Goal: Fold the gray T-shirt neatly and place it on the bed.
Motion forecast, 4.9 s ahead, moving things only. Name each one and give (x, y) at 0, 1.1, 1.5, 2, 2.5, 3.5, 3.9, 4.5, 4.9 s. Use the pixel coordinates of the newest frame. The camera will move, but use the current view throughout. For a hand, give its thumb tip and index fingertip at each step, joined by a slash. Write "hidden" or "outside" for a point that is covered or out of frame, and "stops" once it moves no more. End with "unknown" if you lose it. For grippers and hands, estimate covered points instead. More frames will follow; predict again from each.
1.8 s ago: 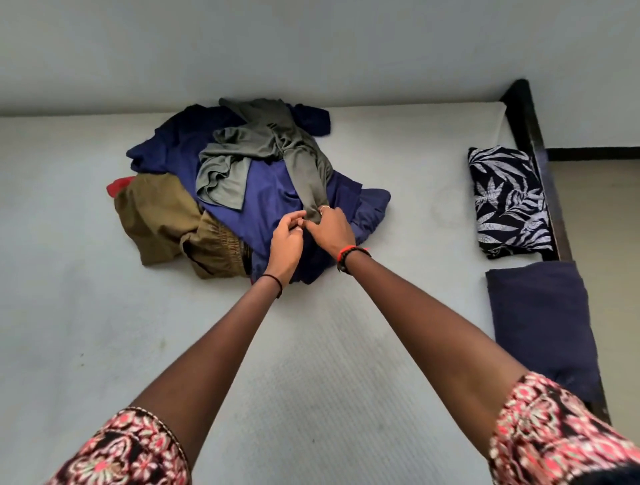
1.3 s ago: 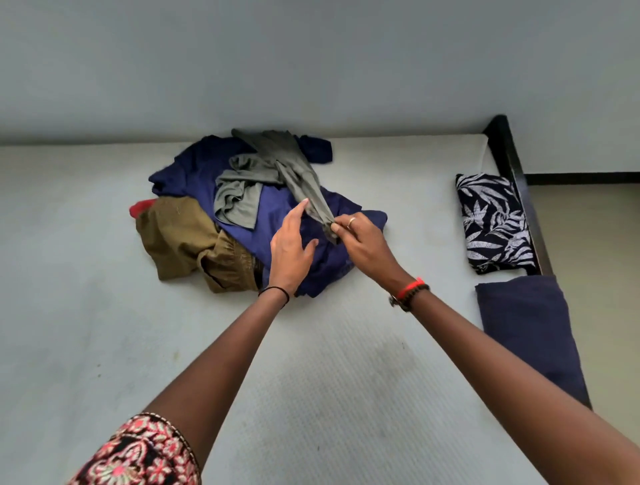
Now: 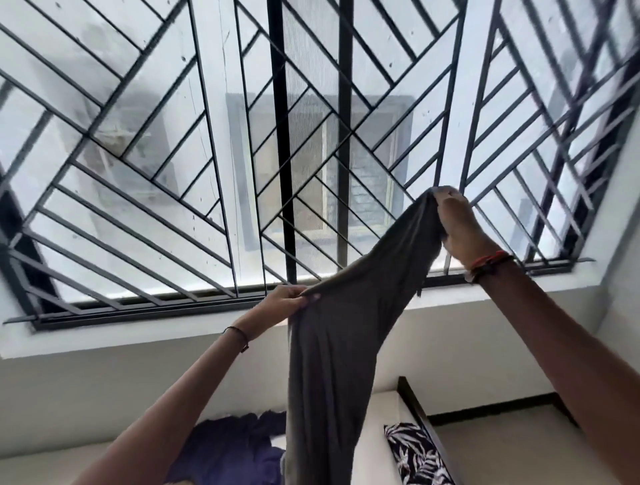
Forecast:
gray T-shirt: (338, 350) (359, 372) (324, 352) (351, 345) (341, 358) (332, 382) (340, 394) (316, 376) (308, 349)
left hand: (318, 297)/(324, 303) (353, 225)/(360, 218) (322, 188)/(330, 182) (292, 204)/(296, 201) (292, 216)/(298, 207) (241, 289)/(246, 278) (336, 268)/(330, 271) (323, 217)/(331, 208) (308, 210)/(320, 209)
right hand: (431, 190)/(426, 196) (368, 293)/(363, 295) (372, 325)/(363, 320) (394, 264)/(399, 268) (403, 270)/(403, 266) (350, 260)/(350, 253) (339, 262)/(333, 246) (348, 344)/(341, 345) (359, 346)/(363, 344)

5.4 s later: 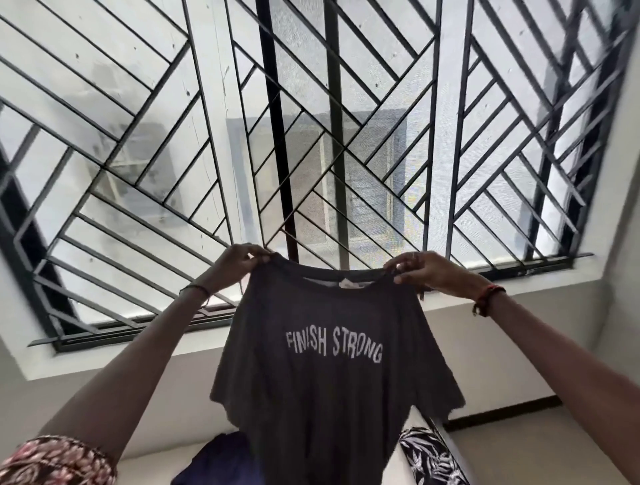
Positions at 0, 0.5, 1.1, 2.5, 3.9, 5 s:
gray T-shirt: (332, 375) (349, 370) (351, 354) (360, 366) (351, 383) (348, 394)
left hand: (264, 260)/(277, 262) (269, 260)/(275, 259) (276, 264)/(287, 258) (293, 290)/(295, 271) (294, 269)/(302, 277) (328, 280)/(333, 285)
right hand: (393, 284)/(386, 272) (397, 265)/(396, 266) (406, 242)/(401, 245) (417, 257)/(414, 253) (381, 265)/(389, 268) (327, 273)/(330, 278)

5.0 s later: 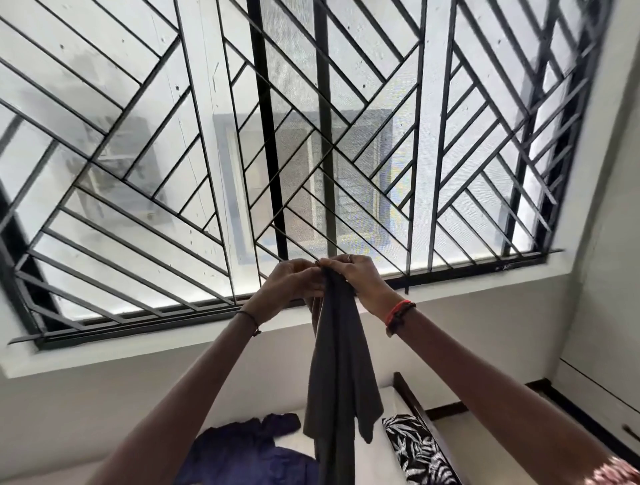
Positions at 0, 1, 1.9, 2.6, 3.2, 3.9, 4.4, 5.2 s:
gray T-shirt: (338, 375) (324, 372) (306, 345) (308, 346) (309, 351) (296, 360) (315, 349) (332, 369)
left hand: (319, 270)/(324, 274) (320, 244)/(323, 252) (290, 221)/(295, 227) (295, 223)/(303, 222) (296, 226)/(302, 226) (246, 260)/(249, 265) (241, 264)/(246, 266) (288, 277)/(287, 279)
right hand: (318, 263)/(321, 268) (341, 296)/(335, 281) (359, 346)/(354, 350) (362, 361)/(354, 362) (333, 365)/(339, 373) (385, 348)/(383, 352) (402, 312)/(395, 296) (416, 324)/(411, 323)

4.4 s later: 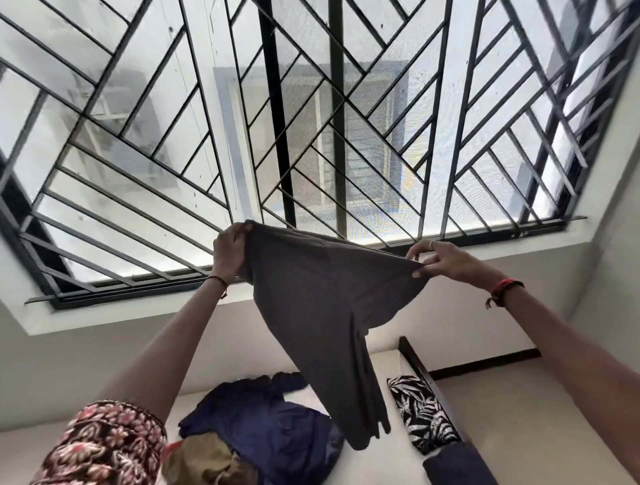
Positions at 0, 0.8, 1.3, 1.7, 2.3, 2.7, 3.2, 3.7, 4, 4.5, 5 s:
gray T-shirt: (325, 315) (342, 335) (350, 339) (348, 335) (342, 273) (365, 336) outside outside outside outside outside
left hand: (247, 227)/(252, 229) (297, 241)/(296, 243) (299, 250)/(304, 262) (299, 248)/(302, 254) (299, 212)/(303, 215) (303, 340)/(308, 339) outside outside outside outside outside
right hand: (417, 279)/(411, 262) (431, 291)/(425, 291) (424, 293)/(420, 289) (432, 294)/(422, 293) (415, 252)/(410, 245) (432, 335)/(429, 329) outside outside outside outside outside

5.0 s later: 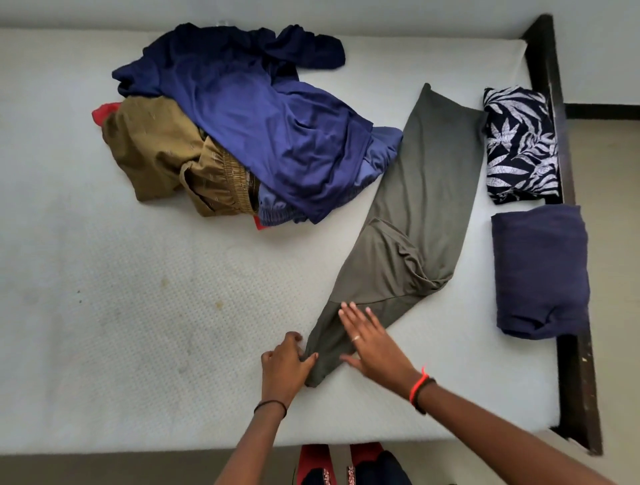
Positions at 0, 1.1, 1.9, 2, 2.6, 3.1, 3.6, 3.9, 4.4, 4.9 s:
gray T-shirt: (405, 230) (420, 252) (414, 239) (413, 239) (406, 276) (409, 293) (403, 286) (401, 280) (402, 305) (406, 313)
left hand: (317, 351)/(302, 339) (355, 297)/(366, 325) (328, 326)/(360, 305) (335, 324)/(362, 303) (334, 371)/(344, 336) (356, 333)/(347, 336) (371, 288)/(364, 260) (337, 336)/(368, 315) (314, 363)/(351, 343) (350, 300)/(355, 296)
right hand: (341, 362)/(343, 312) (343, 382)/(331, 356) (358, 367)/(367, 322) (372, 361)/(372, 320) (396, 394)/(377, 352) (419, 345)/(407, 336) (416, 302)/(427, 280) (413, 362)/(404, 330) (436, 390)/(405, 352) (450, 320)/(439, 309)

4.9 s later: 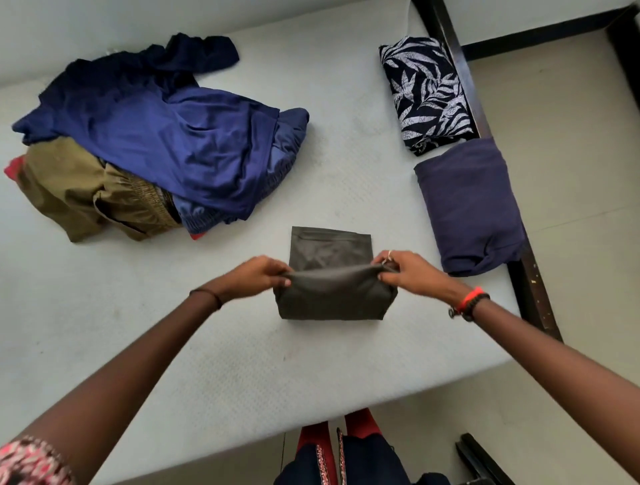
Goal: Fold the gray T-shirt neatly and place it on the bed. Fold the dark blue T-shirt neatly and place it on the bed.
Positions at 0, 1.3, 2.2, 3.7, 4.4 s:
gray T-shirt: (333, 280) (335, 257) (398, 230) (377, 230) (377, 230)
dark blue T-shirt: (163, 128) (163, 128) (163, 128) (176, 131) (277, 143)
left hand: (285, 283)/(293, 277) (310, 248)/(305, 246) (381, 200)/(383, 182) (220, 220)/(220, 181) (60, 112)/(65, 87)
right hand: (383, 277)/(371, 269) (355, 255)/(361, 254) (386, 252)/(397, 254) (232, 195)/(236, 193) unknown

